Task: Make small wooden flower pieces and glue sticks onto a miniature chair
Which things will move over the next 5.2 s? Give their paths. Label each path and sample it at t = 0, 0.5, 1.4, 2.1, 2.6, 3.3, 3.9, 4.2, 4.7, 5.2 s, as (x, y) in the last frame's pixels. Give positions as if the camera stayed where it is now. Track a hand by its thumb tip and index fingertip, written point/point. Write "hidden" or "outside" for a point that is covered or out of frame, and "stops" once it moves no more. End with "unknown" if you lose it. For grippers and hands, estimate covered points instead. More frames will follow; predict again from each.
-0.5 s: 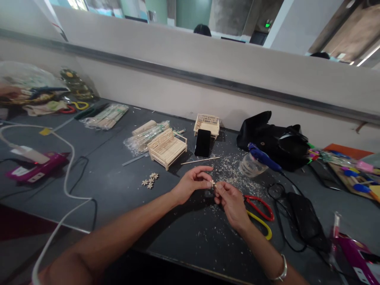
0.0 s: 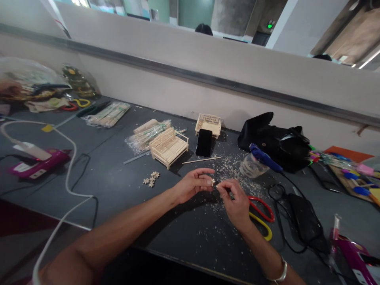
small wooden flower piece: (213, 182) (214, 185) (215, 185) (212, 181) (210, 177) (215, 171) (228, 177) (230, 176) (226, 180) (222, 180)
left hand: (213, 184)/(214, 172) (213, 187)/(216, 174) (213, 188)/(216, 175) (212, 183)/(214, 172) (211, 177)/(211, 167) (219, 173)/(213, 161) (234, 182)/(225, 170) (234, 183)/(227, 169) (230, 180)/(223, 170) (225, 182)/(219, 171)
right hand: (220, 185)/(218, 190) (217, 187)/(216, 191) (217, 187)/(215, 186) (216, 188)/(216, 189) (215, 189)/(214, 185) (222, 180)/(221, 174) (233, 179)/(229, 181) (235, 177)/(230, 180) (229, 181)/(227, 180) (230, 182)/(221, 179)

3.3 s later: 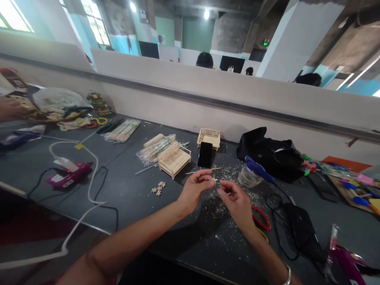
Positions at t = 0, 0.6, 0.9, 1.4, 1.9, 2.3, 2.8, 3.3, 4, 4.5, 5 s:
small wooden flower piece: (214, 181) (225, 187) (227, 186) (224, 189) (221, 189) (220, 190) (219, 191) (219, 193) (216, 184) (216, 184) (213, 181)
blue hot glue gun: (258, 169) (258, 169) (258, 169) (258, 169) (258, 169) (258, 169) (258, 169) (258, 169) (255, 167) (257, 178) (243, 188)
left hand: (217, 183)/(212, 172) (229, 191)/(222, 180) (230, 192)/(224, 179) (227, 189)/(221, 180) (223, 191)/(218, 181) (222, 190)/(218, 181) (221, 192)/(218, 182) (221, 193)/(218, 182) (216, 184)/(215, 174) (217, 185)/(215, 174) (215, 181)/(212, 173)
right hand: (220, 189)/(220, 184) (229, 188)/(226, 190) (230, 186)/(227, 189) (226, 190)/(224, 189) (228, 191)/(220, 188) (227, 192)/(217, 189) (222, 196)/(216, 189) (221, 195)/(215, 190) (249, 172)/(257, 162) (254, 178)/(247, 182) (246, 189)/(238, 200)

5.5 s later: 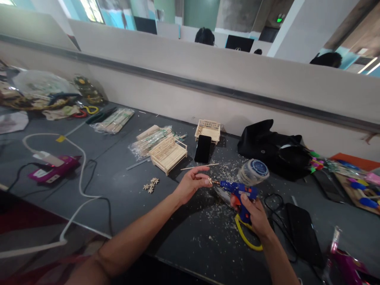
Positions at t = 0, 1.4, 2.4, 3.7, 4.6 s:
right hand: (241, 193)/(232, 203) (241, 194)/(237, 207) (240, 193)/(240, 209) (231, 202)/(238, 199) (229, 200)/(237, 203)

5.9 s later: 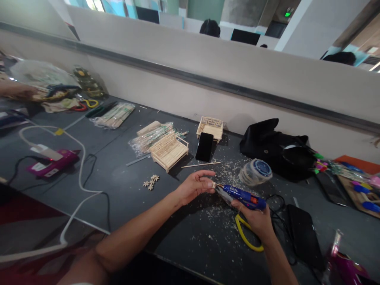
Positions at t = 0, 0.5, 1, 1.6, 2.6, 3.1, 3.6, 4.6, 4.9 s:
blue hot glue gun: (244, 199) (242, 198) (241, 199) (240, 199) (239, 199) (238, 198) (238, 199) (239, 200) (264, 190)
right hand: (230, 200)/(236, 200) (228, 198)/(235, 199) (226, 198)/(236, 204) (226, 199)/(236, 206) (224, 200)/(232, 205) (225, 199)/(232, 201) (224, 199)/(232, 202) (227, 200)/(234, 205) (250, 190)/(253, 190)

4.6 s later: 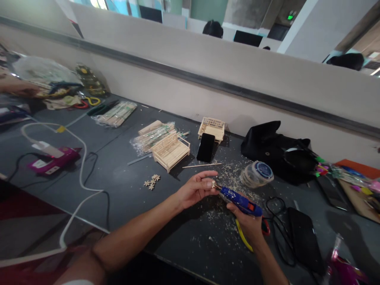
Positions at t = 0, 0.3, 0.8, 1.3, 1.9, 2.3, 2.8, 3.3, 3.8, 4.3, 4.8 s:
small wooden flower piece: (214, 184) (212, 181) (211, 176) (213, 180) (216, 184) (218, 191) (219, 193) (219, 192) (220, 193) (219, 193) (218, 188)
blue hot glue gun: (240, 202) (266, 192) (267, 168) stops
left hand: (213, 185)/(217, 174) (212, 182)/(213, 170) (211, 178)/(211, 167) (213, 181)/(213, 169) (217, 187)/(216, 172) (220, 193)/(220, 176) (221, 195)/(220, 177) (221, 195)/(220, 177) (221, 195)/(221, 177) (222, 195)/(220, 177) (219, 190)/(218, 175)
right hand: (227, 202)/(235, 207) (251, 192)/(254, 193) (256, 168)/(268, 164) (218, 233)/(217, 239) (217, 222)/(215, 228) (225, 191)/(223, 191) (222, 192)/(220, 193) (222, 191)/(220, 194) (222, 191)/(220, 194) (222, 191)/(219, 193) (225, 191)/(222, 190)

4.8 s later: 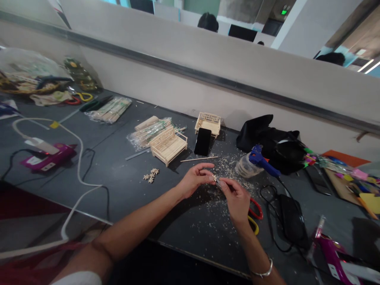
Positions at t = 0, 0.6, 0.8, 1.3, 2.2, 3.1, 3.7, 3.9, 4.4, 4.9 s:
left hand: (216, 180)/(214, 167) (217, 183)/(216, 169) (217, 183)/(216, 169) (218, 183)/(216, 169) (217, 182)/(216, 168) (216, 181)/(216, 169) (216, 179)/(216, 169) (215, 178)/(214, 171) (216, 179)/(210, 175) (218, 183)/(212, 179)

